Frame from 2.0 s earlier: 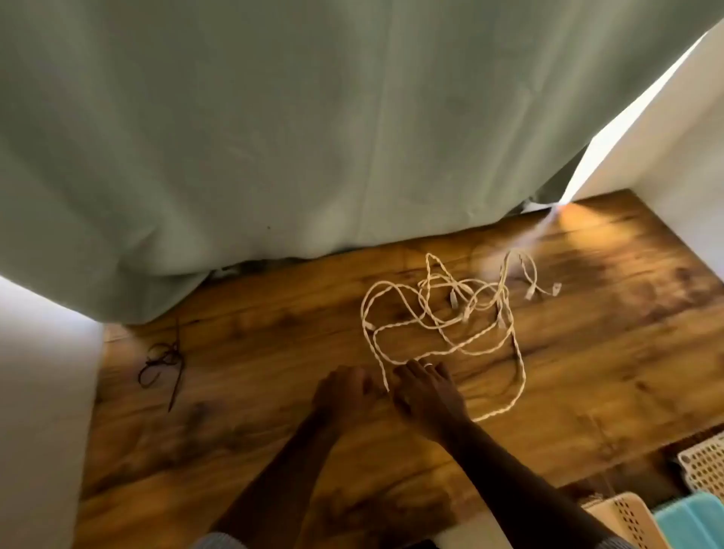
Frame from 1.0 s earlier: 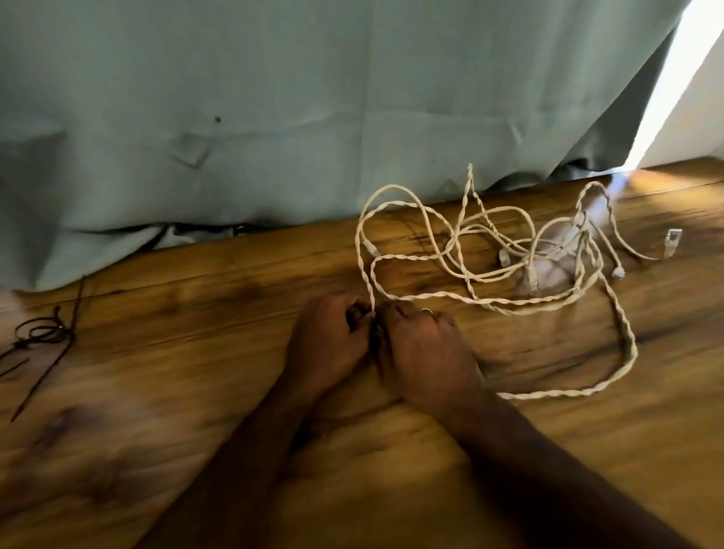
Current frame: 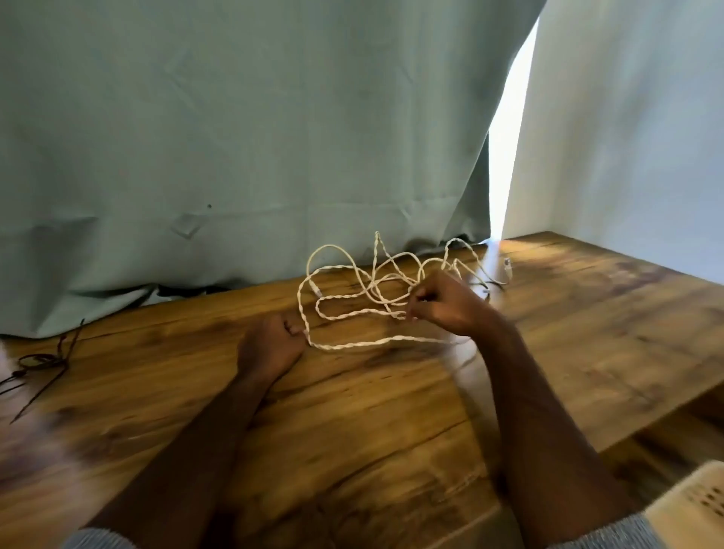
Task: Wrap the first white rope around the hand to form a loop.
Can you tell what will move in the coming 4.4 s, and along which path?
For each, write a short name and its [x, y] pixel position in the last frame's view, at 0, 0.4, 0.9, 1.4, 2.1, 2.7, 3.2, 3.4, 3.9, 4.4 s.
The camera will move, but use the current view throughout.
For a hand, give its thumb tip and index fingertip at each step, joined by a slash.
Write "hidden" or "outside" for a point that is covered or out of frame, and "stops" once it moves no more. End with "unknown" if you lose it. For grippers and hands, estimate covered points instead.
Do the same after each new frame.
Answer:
white twisted cable: [368, 314] [377, 313] [362, 313] [355, 313] [353, 309] [373, 305] [368, 306] [368, 309] [314, 304] [287, 316]
white twisted cable: [430, 272] [436, 276] [429, 282] [433, 278] [453, 271] [444, 264] [443, 271] [446, 271] [454, 285] [445, 283]
smooth white cable: [379, 277] [379, 277] [386, 279] [391, 278] [400, 276] [420, 275] [419, 278] [421, 281] [414, 282] [402, 281]
left hand: [303, 327]/[292, 335] [386, 343]/[382, 325] [348, 364]/[357, 362] [353, 350]/[358, 349] [428, 277]/[426, 272] [412, 266]/[412, 269] [411, 274]/[409, 273] [417, 262]/[412, 256] [286, 273]/[295, 295] [266, 312]/[243, 300]
right hand: [412, 310]/[411, 320] [447, 338]/[459, 324] [433, 312]/[445, 311] [449, 288]/[442, 283] [444, 284]/[439, 283] [508, 280]/[497, 293] [488, 275]/[473, 287] [491, 268]/[479, 277] [364, 291]/[357, 287] [346, 311]/[355, 311]

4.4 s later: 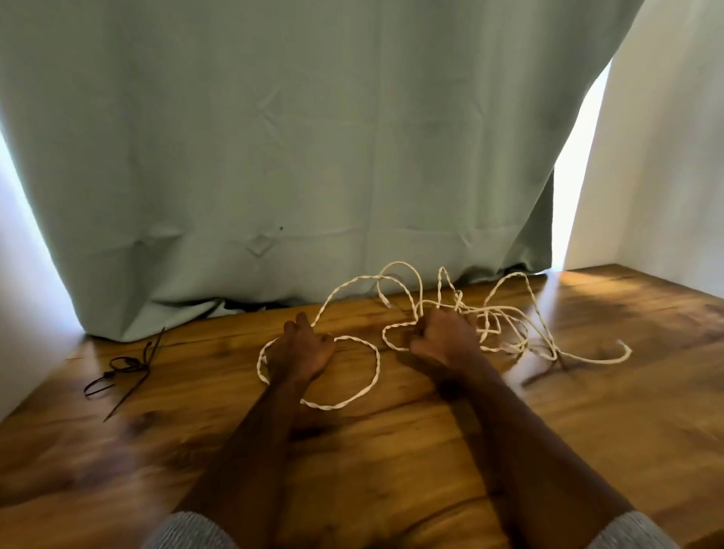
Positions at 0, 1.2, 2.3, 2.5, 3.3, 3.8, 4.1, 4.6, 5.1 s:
white twisted cable: [345, 337] [353, 323] [378, 327] [356, 325] [347, 318] [354, 317] [354, 330] [329, 324] [346, 327]
white twisted cable: [515, 317] [522, 319] [580, 323] [577, 321] [554, 318] stops
smooth white cable: [464, 310] [470, 317] [477, 319] [473, 317] [483, 317] [480, 316] [487, 319] [474, 314] [480, 317]
left hand: [328, 333]/[305, 319] [367, 331]/[366, 328] [404, 351]/[404, 345] [375, 338]/[379, 338] [345, 309]/[355, 322] [356, 316]/[363, 322] [365, 331]/[370, 316] [340, 309]/[344, 310] [367, 295]/[371, 318]
right hand: [408, 339]/[416, 338] [413, 333]/[409, 310] [485, 319]/[485, 316] [488, 319]/[485, 318] [426, 348]/[430, 350] [457, 298]/[450, 279] [429, 283]/[422, 277] [426, 327]/[450, 320] [386, 300]/[381, 301]

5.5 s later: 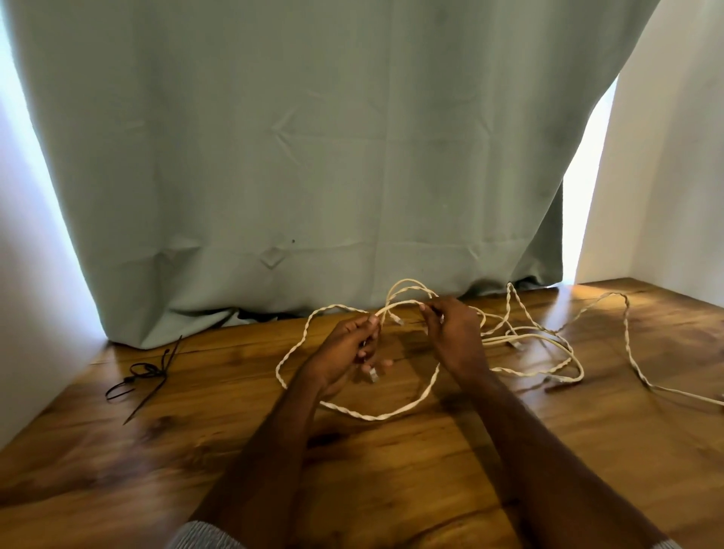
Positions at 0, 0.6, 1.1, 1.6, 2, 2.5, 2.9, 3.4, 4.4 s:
white twisted cable: [364, 345] [360, 354] [357, 358] [371, 361] [380, 361] [370, 357] [404, 352] [418, 363] [414, 374]
left hand: [375, 319]/[379, 339] [393, 299]/[420, 305] [346, 286]/[343, 269] [376, 327]/[380, 345] [392, 331]/[381, 362] [375, 338]/[374, 351] [395, 307]/[370, 336] [373, 312]/[353, 340] [372, 309]/[358, 337]
right hand: [424, 304]/[423, 304] [382, 331]/[376, 332] [368, 376]/[367, 369] [393, 340]/[390, 333] [409, 330]/[395, 312] [380, 343]/[373, 329] [417, 301]/[415, 295] [407, 320]/[389, 290] [384, 315]/[382, 305]

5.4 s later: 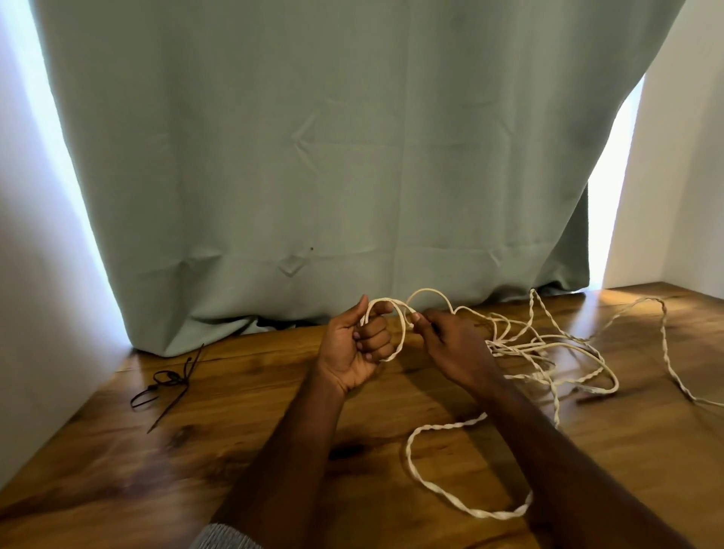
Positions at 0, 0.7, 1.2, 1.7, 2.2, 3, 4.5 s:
white twisted cable: [430, 379] [416, 373] [405, 377] [409, 384] [404, 378] [407, 395] [384, 374]
left hand: [371, 299]/[398, 308] [348, 285]/[363, 272] [361, 300]/[358, 285] [378, 337]/[386, 349] [366, 320]/[377, 327] [394, 357]/[387, 351] [359, 298]/[365, 336]
right hand: [416, 314]/[414, 330] [400, 371]/[392, 336] [389, 369]/[375, 354] [425, 331]/[436, 338] [394, 373]/[392, 358] [440, 373]/[435, 356] [388, 372]/[383, 372]

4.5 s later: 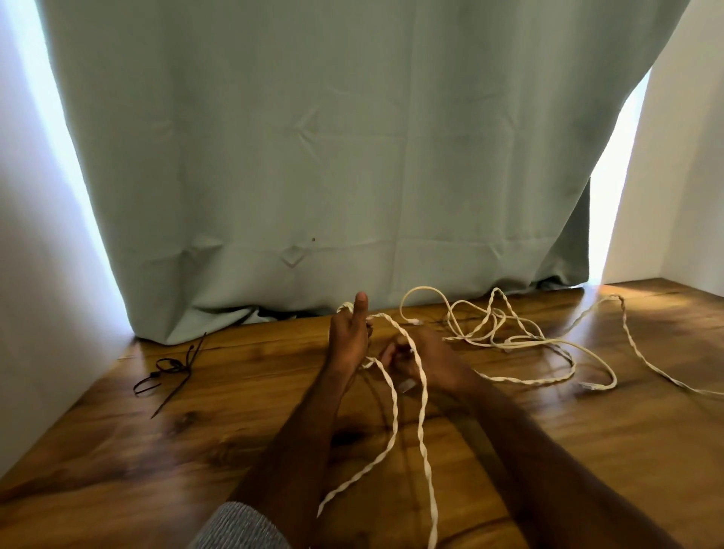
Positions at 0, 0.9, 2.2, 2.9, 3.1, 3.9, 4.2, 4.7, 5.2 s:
white twisted cable: [385, 364] [407, 355] [402, 333] [378, 342] [392, 343] [418, 355] [409, 352] [416, 355] [406, 356]
left hand: [361, 289]/[367, 326] [395, 290]/[384, 324] [382, 286]/[411, 284] [372, 295]/[380, 288] [397, 312]/[408, 314] [410, 307]/[409, 333] [391, 297]/[392, 325] [401, 299]/[403, 327] [391, 308]/[385, 331]
right hand: [389, 362]/[384, 362] [415, 300]/[399, 322] [395, 376]/[402, 341] [381, 361]/[385, 357] [393, 348]/[391, 352] [419, 303]/[408, 312] [417, 307]/[402, 330] [423, 303]/[429, 332] [419, 311]/[406, 332]

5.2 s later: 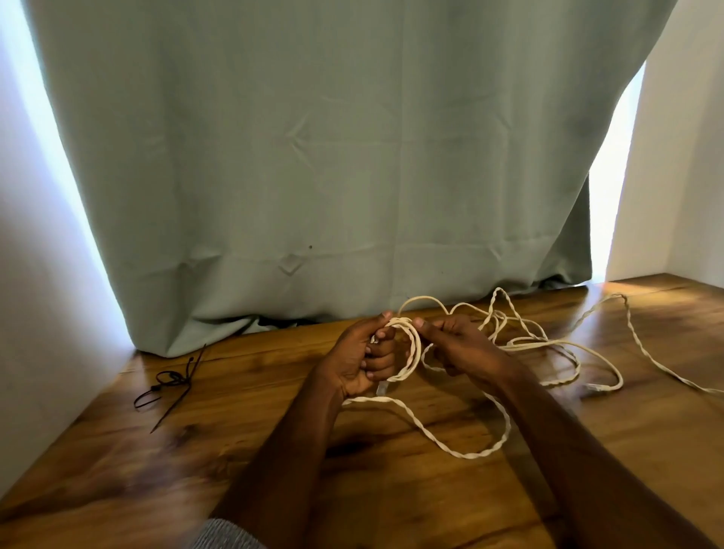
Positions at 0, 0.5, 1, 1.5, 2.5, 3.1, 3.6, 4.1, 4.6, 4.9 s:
white twisted cable: [405, 362] [393, 329] [376, 318] [390, 333] [397, 351] [372, 311] [381, 326] [364, 328] [382, 333] [395, 350]
left hand: [389, 314]/[382, 337] [372, 286]/[401, 288] [364, 282]/[377, 276] [366, 289]/[387, 292] [378, 294]/[379, 323] [356, 275]/[373, 266] [390, 299]/[396, 281] [361, 300]/[373, 303] [406, 321]/[408, 338] [396, 318]/[391, 341]
right hand: [417, 316]/[404, 338] [408, 317]/[401, 322] [399, 373]/[390, 333] [401, 366]/[390, 348] [399, 301]/[387, 321] [412, 379]/[398, 330] [409, 352]/[387, 334] [395, 371]/[384, 351] [415, 309]/[412, 281] [405, 322]/[392, 317]

